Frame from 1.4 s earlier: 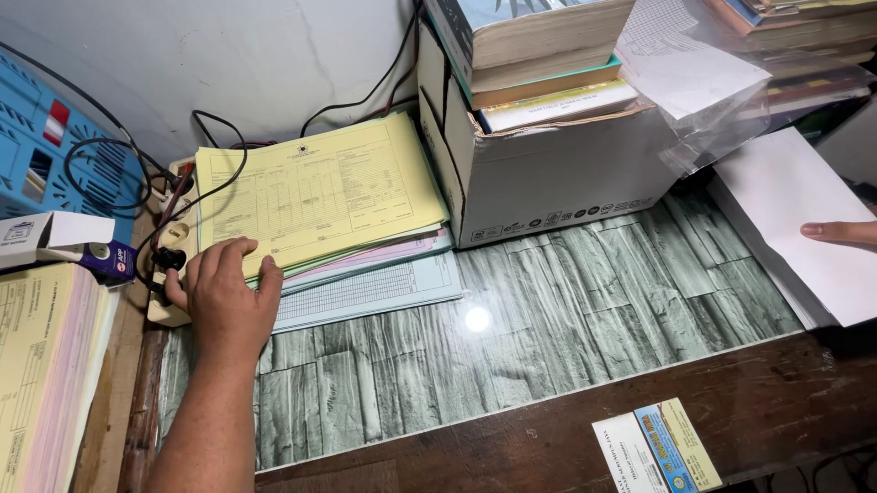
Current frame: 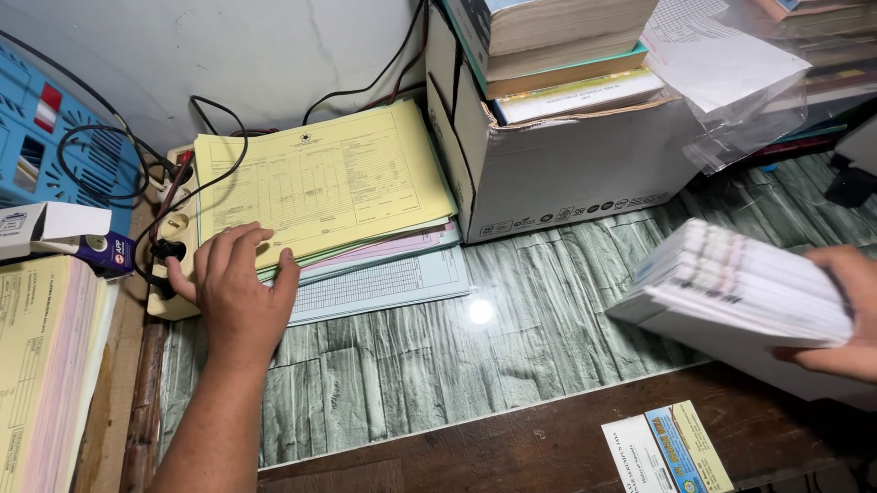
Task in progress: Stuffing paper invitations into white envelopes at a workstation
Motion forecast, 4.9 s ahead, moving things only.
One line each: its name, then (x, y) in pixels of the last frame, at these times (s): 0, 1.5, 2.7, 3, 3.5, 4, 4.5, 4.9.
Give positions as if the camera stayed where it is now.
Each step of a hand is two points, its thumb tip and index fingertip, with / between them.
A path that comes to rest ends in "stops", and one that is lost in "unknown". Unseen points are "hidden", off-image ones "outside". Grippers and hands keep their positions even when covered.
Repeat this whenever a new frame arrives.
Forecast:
stack of white envelopes: hidden (593, 296) (601, 314) (607, 315) (598, 298) (591, 301) (520, 323) (477, 361)
stack of floral invitations: hidden (584, 245) (594, 229) (593, 228) (590, 231) (594, 229) (600, 226) (601, 233)
floral invitation card: hidden hidden (593, 266) (595, 265) (598, 267) (603, 264) (620, 255) (610, 265)
left hand: (285, 253)/(274, 242) (508, 327)/(506, 309) (512, 345)/(517, 322) (492, 336)/(530, 311) (503, 329)/(505, 302) (510, 330)/(517, 297) (447, 314)/(443, 289) (412, 432)/(389, 402)

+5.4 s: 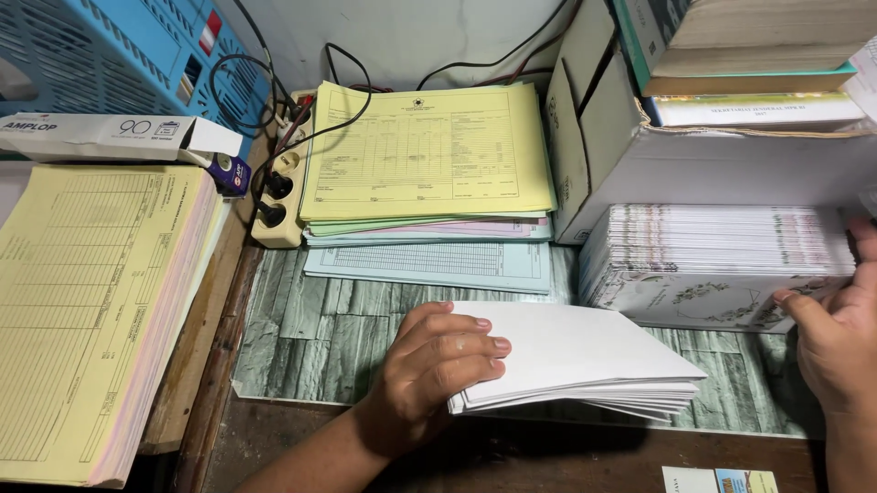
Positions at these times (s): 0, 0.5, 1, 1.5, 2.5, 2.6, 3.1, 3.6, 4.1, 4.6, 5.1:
stack of white envelopes: (573, 359) (585, 344) (491, 353) (419, 362) (380, 190) (382, 194) (372, 194) (401, 368) (387, 336) (340, 321) (336, 312)
stack of floral invitations: (713, 263) (718, 264) (709, 261) (714, 260) (713, 268) (715, 268) (716, 269) (714, 280) (712, 282) (716, 279) (719, 278)
left hand: (467, 378)/(499, 368) (498, 351)/(506, 327) (426, 314)/(428, 272) (366, 322)/(366, 286) (289, 226)/(319, 208) (289, 228)/(319, 214) (278, 225)/(298, 209) (330, 307)/(346, 285) (343, 289)/(352, 268) (281, 290)/(254, 266) (293, 275)/(249, 247)
right hand: (783, 290)/(844, 221) (783, 292)/(854, 220) (783, 291)/(858, 231) (784, 288)/(847, 224) (773, 311)/(790, 243) (775, 313)/(799, 239) (771, 313)/(787, 249) (776, 315)/(794, 248) (777, 311)/(791, 245) (772, 312)/(793, 249) (775, 316)/(805, 252)

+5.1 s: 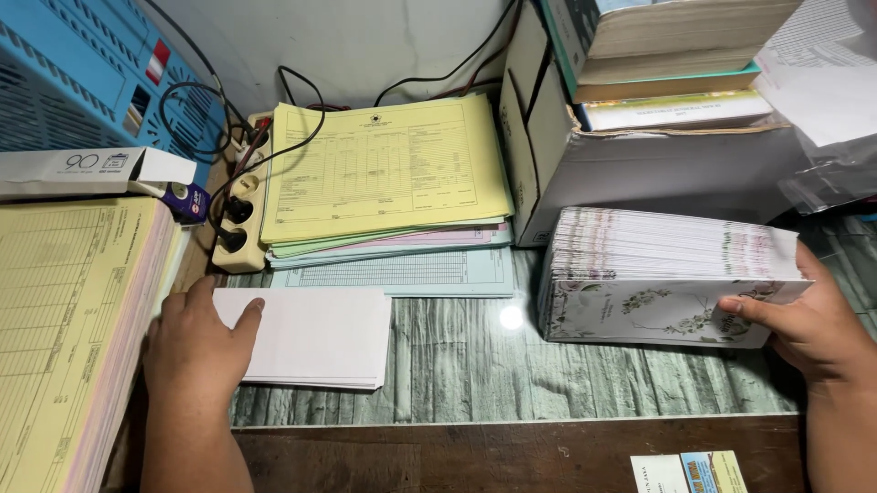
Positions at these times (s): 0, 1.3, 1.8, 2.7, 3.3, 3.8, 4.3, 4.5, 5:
stack of floral invitations: (671, 274) (685, 320) (585, 409) (569, 388) stops
floral invitation card: (671, 311) (676, 340) (594, 395) (542, 377) (527, 361) (530, 372) (495, 353) (477, 356) (521, 378)
white envelope: hidden hidden hidden (574, 272) (589, 267) (570, 291) (590, 348) (604, 288) (629, 327)
left hand: (255, 303)/(208, 278) (583, 338)/(551, 253) outside/(498, 425) (514, 370)/(495, 375) (483, 341)/(492, 314) (556, 476)/(471, 297) (507, 417)/(457, 285) (482, 363)/(435, 274) (507, 375)/(488, 291)
right hand: (727, 306)/(749, 242) (753, 321)/(753, 257) (594, 336)/(565, 275) (611, 287)/(604, 288) (611, 356)/(613, 303) (563, 402)/(537, 363) (637, 336)/(616, 319) (660, 283)/(676, 261) (668, 307)/(638, 264)

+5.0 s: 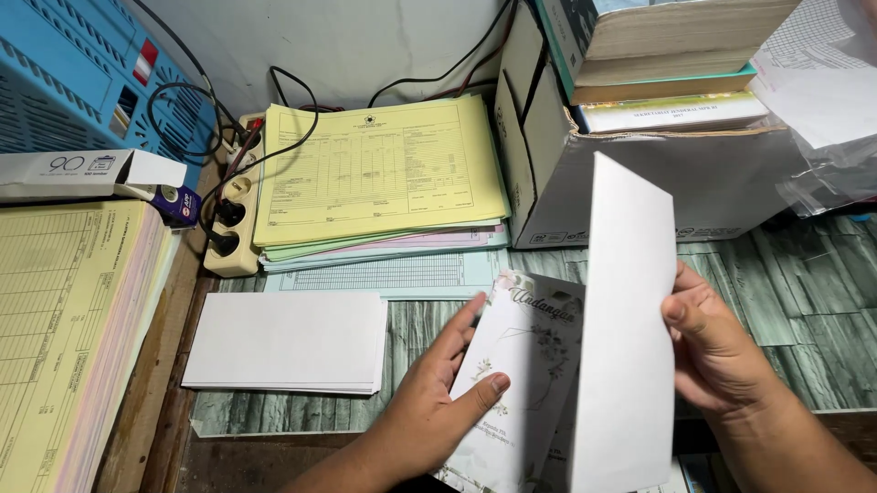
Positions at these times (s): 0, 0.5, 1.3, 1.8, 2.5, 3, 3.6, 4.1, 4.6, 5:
floral invitation card: (518, 381) (510, 471) (526, 385) (526, 385) (520, 348) (557, 360) outside (838, 249) (810, 258) (810, 258)
white envelope: (626, 329) (551, 341) (295, 362) (281, 346) (277, 354) stops
white envelope: hidden hidden hidden hidden hidden hidden (568, 290) (568, 290) (566, 290) (588, 295)
left hand: (504, 378)/(484, 293) (503, 374)/(514, 383) (240, 349)/(263, 326) (255, 312)/(261, 275) (471, 369)/(463, 363) (512, 405)/(490, 396) (527, 424)/(523, 389) (518, 409)/(521, 386) (506, 402)/(489, 342) (499, 397)/(498, 374)
right hand: (665, 308)/(634, 264) (610, 325)/(594, 319) (577, 346)/(546, 339) (574, 349)/(545, 337) (619, 316)/(611, 267) (615, 372)/(598, 317) outside (860, 271)/(875, 267) (852, 280)/(859, 278) (756, 320)/(725, 300)

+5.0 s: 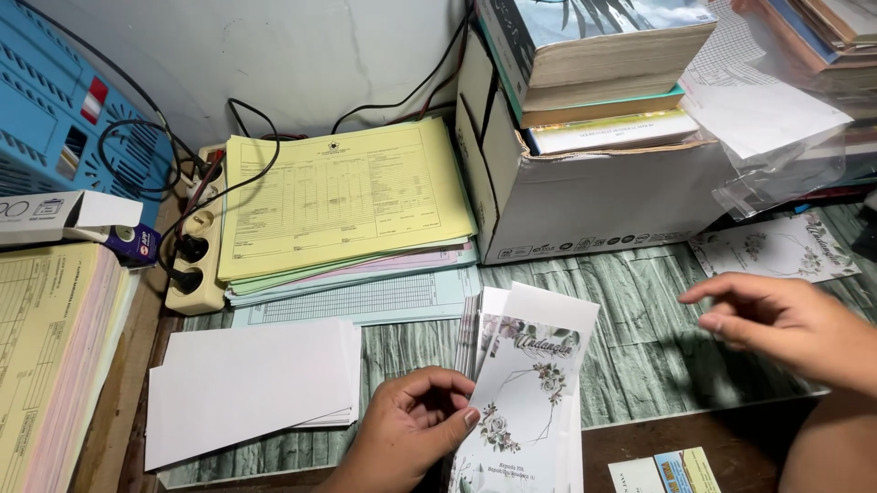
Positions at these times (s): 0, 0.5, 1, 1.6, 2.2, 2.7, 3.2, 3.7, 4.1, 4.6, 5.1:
floral invitation card: (518, 411) (516, 428) (489, 459) (464, 474) (480, 447) (473, 473) outside outside outside outside (520, 455)
white envelope: (555, 310) (540, 331) (511, 365) (542, 387) (650, 281) (547, 406) (413, 430) (458, 452) (281, 419) (246, 380) (251, 383)
left hand: (477, 417)/(475, 394) (471, 418)/(469, 354) (465, 412)/(467, 383) (450, 389)/(446, 385) (443, 367)/(444, 357) (424, 468)/(482, 395) (362, 402)/(392, 352) (425, 461)/(438, 430) (254, 384)/(268, 386) (343, 378)/(345, 339) (500, 468)/(494, 393)
right hand: (712, 320)/(683, 302) (582, 349)/(578, 338) (553, 375)/(545, 360) (599, 318)/(593, 305) (742, 259)/(753, 246) (629, 359)/(611, 338) (562, 413)/(530, 343) (549, 397)/(539, 364) (558, 385)/(535, 354) (558, 416)/(554, 336) (576, 399)/(561, 355)

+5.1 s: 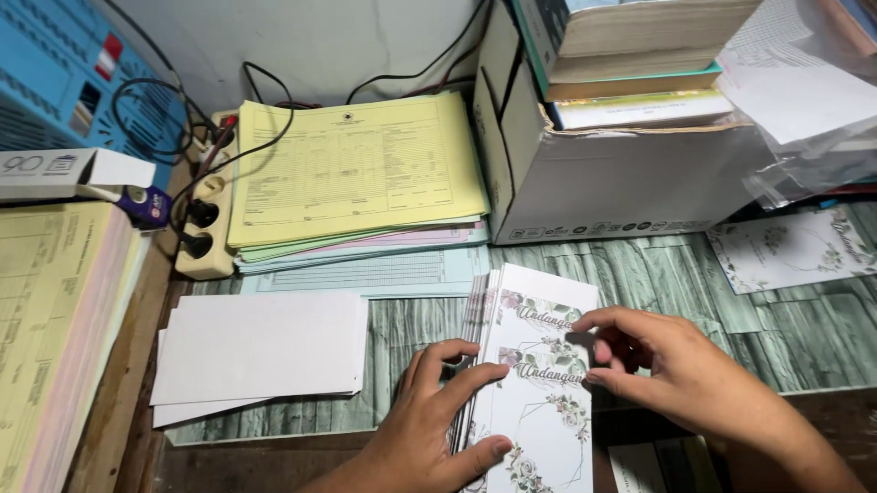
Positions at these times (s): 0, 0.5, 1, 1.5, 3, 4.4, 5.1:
floral invitation card: (541, 427) (548, 411) (554, 424) (560, 433) (787, 255) stops
floral invitation card with white envelope: (544, 318) (544, 318) (544, 318) (544, 318) (544, 318) (538, 401) (533, 406)
left hand: (508, 444)/(505, 372) (498, 418)/(493, 341) (509, 428)/(494, 341) (507, 426)/(495, 341) (497, 420)/(494, 347) (497, 357)/(488, 301) (487, 358)/(484, 323)
right hand: (586, 382)/(573, 338) (574, 404)/(561, 347) (561, 445)/(558, 382) (556, 448)/(576, 406) (783, 247)/(802, 241) (607, 310)/(588, 295) (593, 315)/(587, 305)

